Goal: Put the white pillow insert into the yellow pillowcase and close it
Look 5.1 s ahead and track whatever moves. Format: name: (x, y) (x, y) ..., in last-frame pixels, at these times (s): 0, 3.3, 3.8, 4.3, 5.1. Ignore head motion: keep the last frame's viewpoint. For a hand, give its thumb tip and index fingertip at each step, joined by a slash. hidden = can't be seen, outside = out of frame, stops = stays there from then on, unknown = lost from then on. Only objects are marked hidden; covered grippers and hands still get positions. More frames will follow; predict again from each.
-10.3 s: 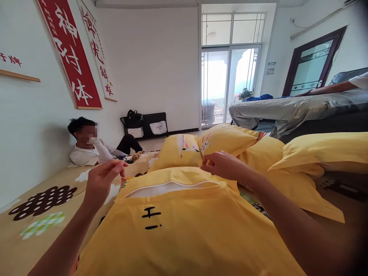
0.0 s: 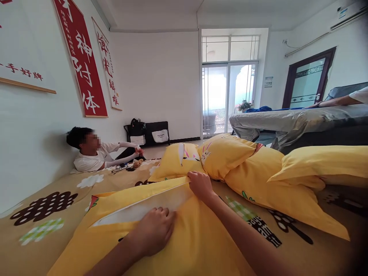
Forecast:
yellow pillowcase with "Hi" print: (164, 234) (157, 226) (152, 218) (152, 208) (162, 205)
white pillow insert: (144, 209) hidden (127, 234) (145, 226) (175, 234)
right hand: (194, 181)/(189, 181) (199, 187)/(197, 188) unknown

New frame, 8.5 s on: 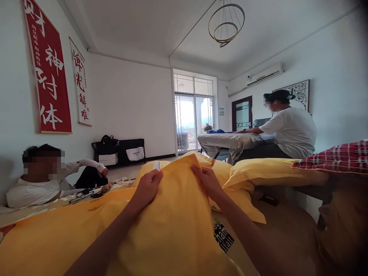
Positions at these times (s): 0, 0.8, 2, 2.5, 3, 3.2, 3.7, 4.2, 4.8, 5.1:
yellow pillowcase with "Hi" print: (144, 226) (142, 230) (144, 225) (149, 228) (151, 222) (154, 221) (146, 226) (135, 217) (139, 208) (136, 211)
white pillow insert: hidden hidden hidden hidden hidden hidden hidden (127, 251) (139, 241) (141, 244)
left hand: (164, 171)/(157, 182) (165, 174)/(158, 186) (164, 165)/(153, 174) (160, 180)/(153, 192) (188, 162)/(178, 169) (182, 159)/(171, 167) (168, 160)/(168, 164) (136, 143)/(135, 147) (141, 138)/(136, 140) (142, 137)/(135, 141)
right hand: (192, 167)/(191, 176) (185, 181)/(191, 182) (186, 183)/(182, 176) (190, 171)/(188, 171) (184, 167)/(184, 166) (188, 176)/(188, 186) (183, 201)/(182, 203) (183, 212)/(190, 220) (201, 197)/(206, 206) (196, 210)/(190, 213)

